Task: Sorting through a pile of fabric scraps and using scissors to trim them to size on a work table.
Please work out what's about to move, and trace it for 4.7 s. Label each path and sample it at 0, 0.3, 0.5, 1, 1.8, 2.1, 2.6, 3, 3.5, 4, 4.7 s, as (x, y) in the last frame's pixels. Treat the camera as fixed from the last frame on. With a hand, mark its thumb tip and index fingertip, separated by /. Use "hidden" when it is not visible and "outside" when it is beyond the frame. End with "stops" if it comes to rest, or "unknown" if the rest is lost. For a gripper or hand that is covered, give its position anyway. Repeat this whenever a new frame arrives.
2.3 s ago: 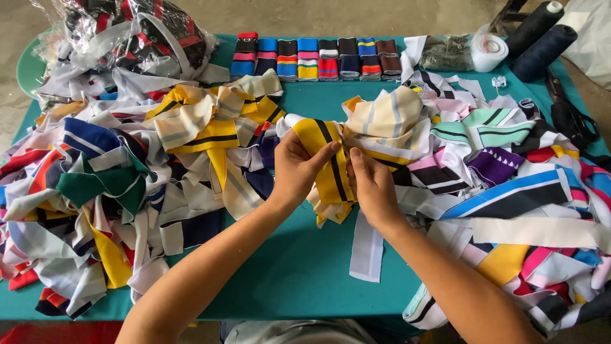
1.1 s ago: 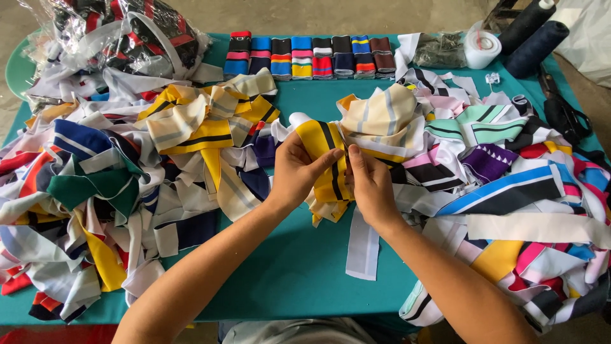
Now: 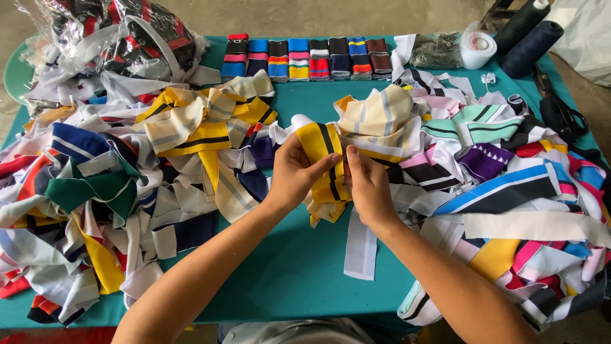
thread snips with red and green handles: (344, 153) (346, 155) (346, 156) (348, 158) (351, 158) (351, 158) (351, 159) (353, 159) (353, 160) (369, 147) (396, 122)
yellow fabric strip with black stripe: (326, 163) (327, 162) (327, 163) (329, 163) (331, 164) (330, 163) (331, 164) (333, 165) (331, 165) (309, 168) (319, 169)
left hand: (341, 156)/(329, 135) (343, 159)/(332, 137) (345, 161)/(333, 138) (348, 166)/(336, 143) (344, 169)/(335, 147) (344, 170)/(336, 146) (346, 173)/(338, 149) (349, 177)/(342, 149) (347, 174)/(338, 147) (285, 115)/(280, 112) (330, 144)/(301, 95)
right hand: (350, 142)/(345, 176) (350, 140)/(344, 175) (350, 142)/(345, 175) (355, 144)/(348, 175) (358, 144)/(350, 172) (357, 144)/(347, 173) (358, 145)/(351, 174) (360, 143)/(351, 174) (358, 143)/(348, 173) (349, 139)/(360, 160) (381, 131)/(374, 131)

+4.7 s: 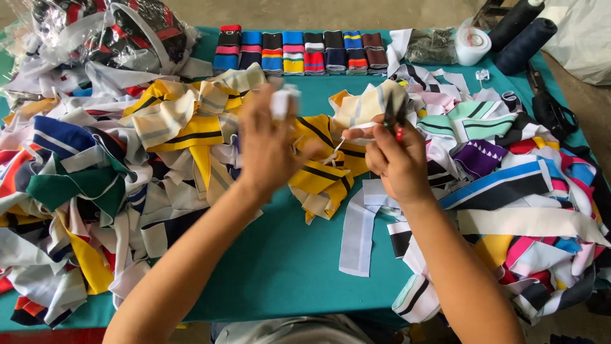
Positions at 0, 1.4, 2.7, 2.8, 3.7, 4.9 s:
thread snips with red and green handles: (394, 118) (431, 107) (363, 139) (355, 141) (439, 106) (397, 127)
yellow fabric strip with black stripe: (315, 164) (302, 148) (320, 171) (320, 173) (307, 158) (316, 161)
thin white fabric trimming: (339, 147) (369, 144) (334, 147) (338, 145) (376, 129) (361, 147)
left hand: (327, 139)/(297, 89) (349, 191)/(348, 188) (324, 136)/(323, 159) (329, 138)/(327, 161) (354, 160)/(359, 164) (343, 171)/(347, 162)
right hand: (379, 127)/(372, 126) (414, 108)/(395, 105) (340, 140)/(341, 145) (330, 148)/(337, 152) (423, 108)/(410, 113) (374, 124)/(373, 124)

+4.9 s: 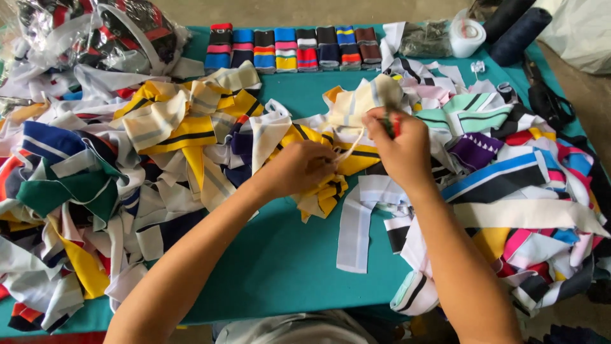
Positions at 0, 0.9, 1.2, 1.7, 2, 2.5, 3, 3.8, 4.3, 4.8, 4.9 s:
thread snips with red and green handles: (391, 120) (418, 105) (466, 100) (347, 149) (404, 118) (387, 127) (356, 133) (423, 106) (418, 116) (393, 109) (398, 109)
yellow fabric strip with black stripe: (310, 158) (311, 158) (313, 172) (302, 174) (314, 175) (319, 184) (322, 175) (313, 167) (314, 161) (329, 149) (329, 145)
thin white fabric trimming: (355, 142) (357, 137) (397, 111) (321, 157) (361, 129) (341, 141) (340, 138) hidden hidden hidden hidden
left hand: (337, 167)/(341, 158) (338, 168)/(337, 169) (326, 137)/(329, 144) (328, 131)/(337, 130) (326, 132)/(345, 149) (342, 164)/(347, 158) (331, 144)/(342, 132) (305, 152)/(306, 142) (307, 134)/(310, 130) (303, 149)/(299, 149) (303, 139)/(301, 141)
right hand: (368, 118)/(366, 119) (380, 106)/(379, 108) (424, 88)/(422, 90) (312, 170)/(324, 172) (366, 133)/(364, 138) (349, 139)/(349, 147) (318, 142)/(329, 146) (389, 105)/(390, 101) (404, 99)/(405, 103) (365, 113)/(377, 134) (370, 110)/(379, 131)

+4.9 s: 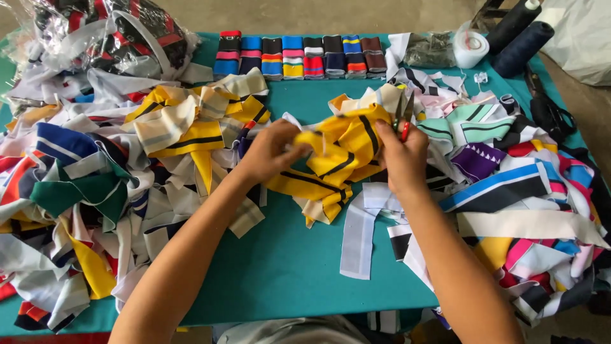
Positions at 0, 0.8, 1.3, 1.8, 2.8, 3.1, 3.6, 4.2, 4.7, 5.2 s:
thread snips with red and green handles: (402, 119) (367, 127) (362, 132) (381, 129) (361, 140) (362, 141) (350, 147) (365, 135) stops
yellow fabric strip with black stripe: (334, 153) (325, 164) (326, 166) (328, 159) (311, 144) (301, 126) (310, 171) stops
left hand: (309, 147)/(307, 149) (314, 144)/(326, 150) (326, 146)/(318, 121) (300, 131)/(309, 109) (306, 107)/(340, 113) (279, 58)/(311, 56) (315, 160)/(327, 165) (312, 136)/(316, 153) (299, 136)/(306, 123) (334, 158)/(338, 159)
right hand: (375, 120)/(383, 141) (346, 136)/(357, 144) (348, 127)/(339, 134) (353, 128)/(367, 148) (342, 154)/(342, 161) (333, 154)/(341, 162) (329, 162)/(324, 135) (346, 138)/(344, 131) (350, 139)/(345, 170) (341, 141)/(341, 149)

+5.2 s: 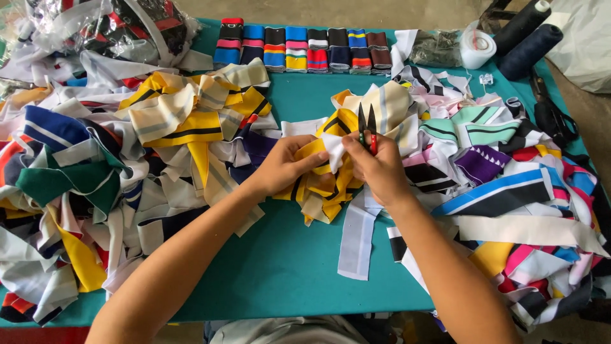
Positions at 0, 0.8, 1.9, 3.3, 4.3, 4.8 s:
thread snips with red and green handles: (368, 132) (338, 149) stops
yellow fabric strip with black stripe: (314, 165) (302, 153) (309, 155) (315, 156) stops
left hand: (336, 155)/(340, 156) (323, 134)/(321, 115) (331, 146)/(329, 120) (336, 155)/(337, 127) (339, 159)/(340, 129) (338, 163)/(341, 131)
right hand: (343, 138)/(344, 146) (346, 136)/(342, 180) (343, 140)/(346, 179) (343, 140)/(346, 179) (344, 140)/(346, 179) (341, 138)/(341, 178)

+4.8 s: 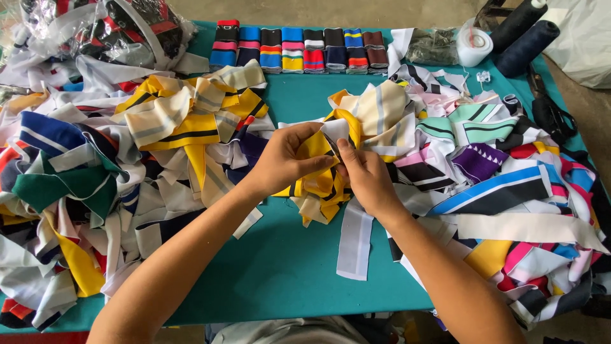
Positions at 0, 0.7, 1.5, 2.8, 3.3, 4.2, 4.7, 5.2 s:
thread snips with red and green handles: (333, 149) (334, 150) (361, 148) (374, 96) (395, 41) (506, 20) (555, 18) (534, 29)
yellow fabric strip with black stripe: (314, 156) (317, 156) (322, 142) (315, 142) (312, 143) (363, 90) (371, 86) (330, 98)
left hand: (335, 163)/(337, 131) (336, 169)/(339, 141) (308, 121)/(309, 93) (301, 20)/(292, 88) (330, 92)/(328, 82) (345, 124)/(355, 107) (298, 130)/(308, 115) (300, 97)/(302, 88)
right hand: (337, 138)/(338, 178) (340, 141)/(344, 179) (326, 156)/(339, 167) (336, 108)/(335, 106) (346, 65)/(366, 67) (454, 15)/(446, 16) (525, 8)/(516, 31) (501, 16)/(510, 17)

